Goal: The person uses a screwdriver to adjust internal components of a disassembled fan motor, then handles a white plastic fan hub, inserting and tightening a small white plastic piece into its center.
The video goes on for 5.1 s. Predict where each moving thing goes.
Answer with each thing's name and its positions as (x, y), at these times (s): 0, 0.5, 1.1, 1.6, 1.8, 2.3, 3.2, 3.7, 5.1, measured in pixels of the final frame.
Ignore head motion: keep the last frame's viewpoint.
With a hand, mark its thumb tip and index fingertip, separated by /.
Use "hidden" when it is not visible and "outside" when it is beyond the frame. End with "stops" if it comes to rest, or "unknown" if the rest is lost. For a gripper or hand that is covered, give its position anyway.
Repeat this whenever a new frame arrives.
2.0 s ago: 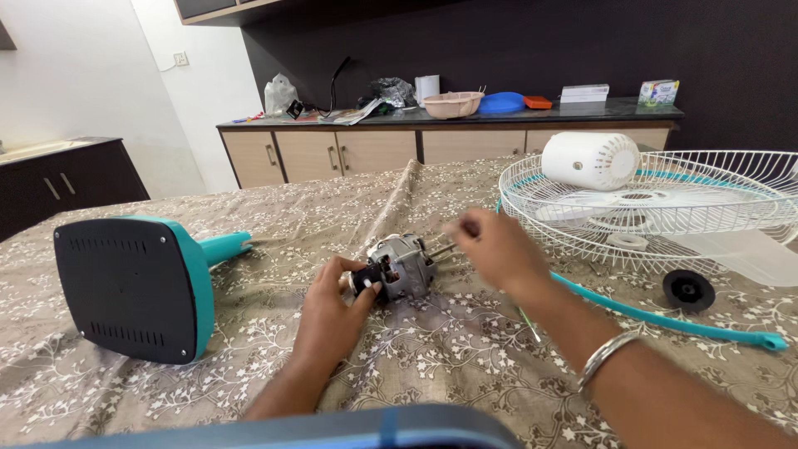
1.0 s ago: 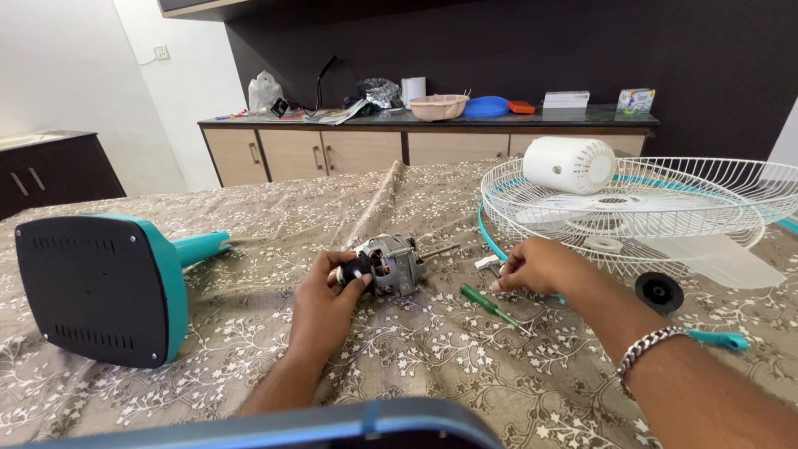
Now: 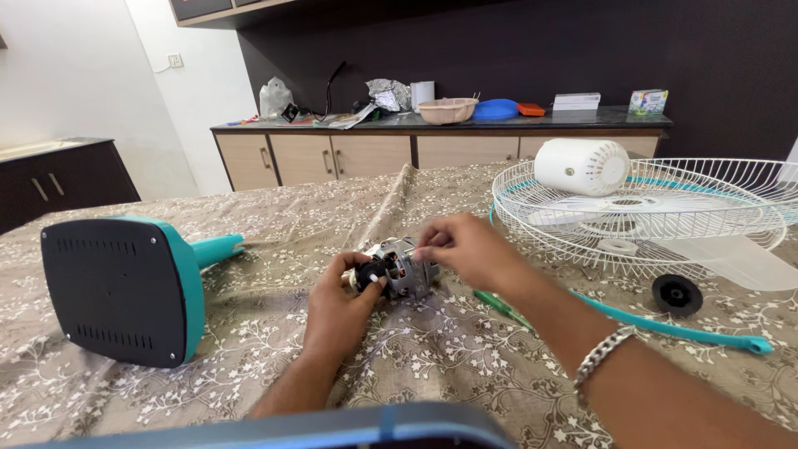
grey metal fan motor: (398, 271) (384, 271) (385, 274) (385, 274) (383, 274) (383, 276) (401, 270) (398, 271) (396, 261)
green-handled screwdriver: (501, 308) (501, 308) (501, 308) (501, 308) (501, 308) (501, 308) (501, 308) (428, 244) (422, 279)
right hand: (417, 256)/(420, 258) (400, 266)/(392, 261) (397, 264)/(391, 263) (400, 263)/(394, 260) (399, 261)/(395, 260) (389, 265)/(390, 262) (468, 285)/(490, 275) (431, 236)/(441, 242) (410, 282)/(415, 270)

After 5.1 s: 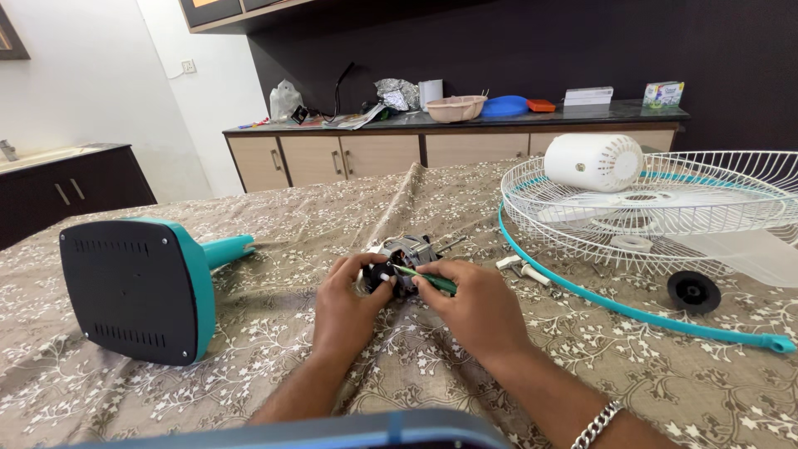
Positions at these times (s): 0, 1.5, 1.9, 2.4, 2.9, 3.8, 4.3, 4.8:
right hand: (417, 282)/(421, 270) (416, 287)/(429, 280) (414, 285)/(427, 277) (418, 288)/(438, 279) (417, 285)/(433, 289) (424, 275)/(434, 297) (421, 287)/(429, 296) (421, 291)/(429, 293)

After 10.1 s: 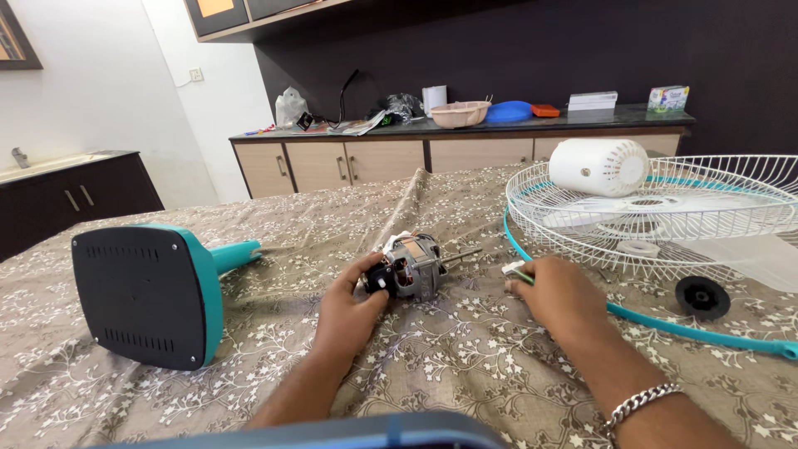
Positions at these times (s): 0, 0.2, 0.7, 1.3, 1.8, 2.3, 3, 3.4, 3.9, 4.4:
green-handled screwdriver: (524, 276) (523, 279) (520, 278) (472, 289) (463, 301) (441, 293) (430, 292) stops
left hand: (382, 299)/(378, 260) (367, 283)/(373, 257) (379, 273)/(379, 263) (374, 272)/(377, 265) (372, 274)/(373, 264) (379, 284)/(379, 264) (413, 313)/(396, 271) (410, 319)/(403, 267) stops
right hand: (509, 286)/(521, 275) (512, 288)/(522, 274) (508, 288)/(513, 276) (461, 310)/(466, 298) (460, 313)/(450, 298) (433, 305)/(436, 307) (418, 303)/(417, 295) (416, 309)/(416, 308) (419, 313)/(417, 310) (412, 316)/(418, 310)

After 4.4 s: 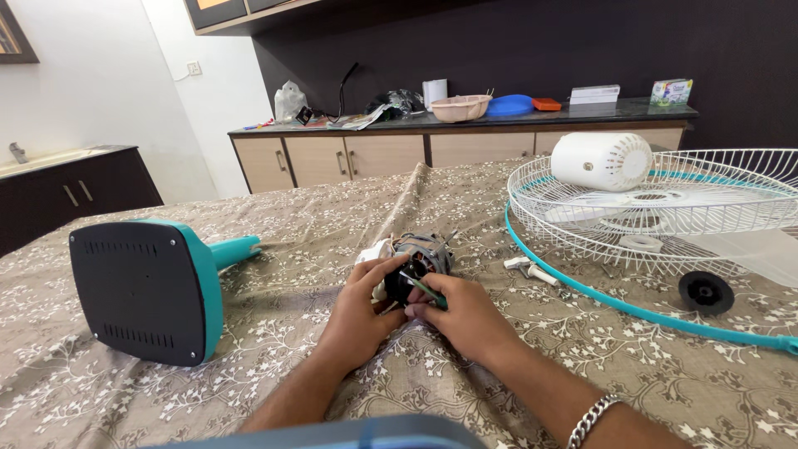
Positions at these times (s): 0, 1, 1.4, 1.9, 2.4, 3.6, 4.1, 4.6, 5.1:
green-handled screwdriver: (426, 289) (433, 276) (418, 291) (416, 301) (424, 301) (417, 303) (420, 305) (419, 310) (414, 305)
left hand: (410, 315)/(407, 257) (399, 308)/(380, 267) (399, 307)/(372, 266) (400, 312)/(383, 261) (397, 311)/(387, 255) (395, 303)/(389, 258) (394, 303)/(388, 257) (398, 306)/(392, 259) (400, 307)/(393, 259)
right hand: (411, 310)/(417, 303) (427, 288)/(429, 282) (419, 303)/(414, 271) (412, 298)/(422, 286) (414, 309)/(422, 298) (412, 312)/(420, 300) (411, 309)/(416, 304) (411, 320)/(431, 309) (417, 309)/(429, 314)

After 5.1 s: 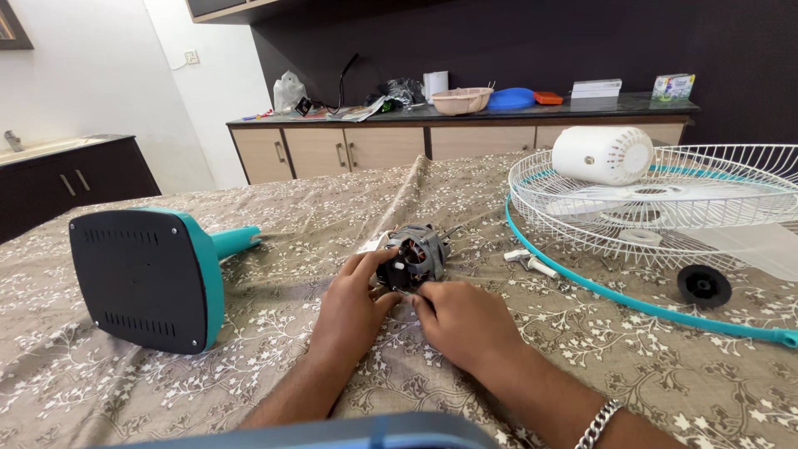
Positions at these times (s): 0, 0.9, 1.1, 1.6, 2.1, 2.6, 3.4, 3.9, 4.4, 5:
right hand: (417, 300)/(429, 305) (412, 296)/(423, 304) (410, 302)/(423, 294) (418, 293)/(429, 297) (416, 295)/(427, 295) (415, 290)/(429, 295) (411, 300)/(420, 293) stops

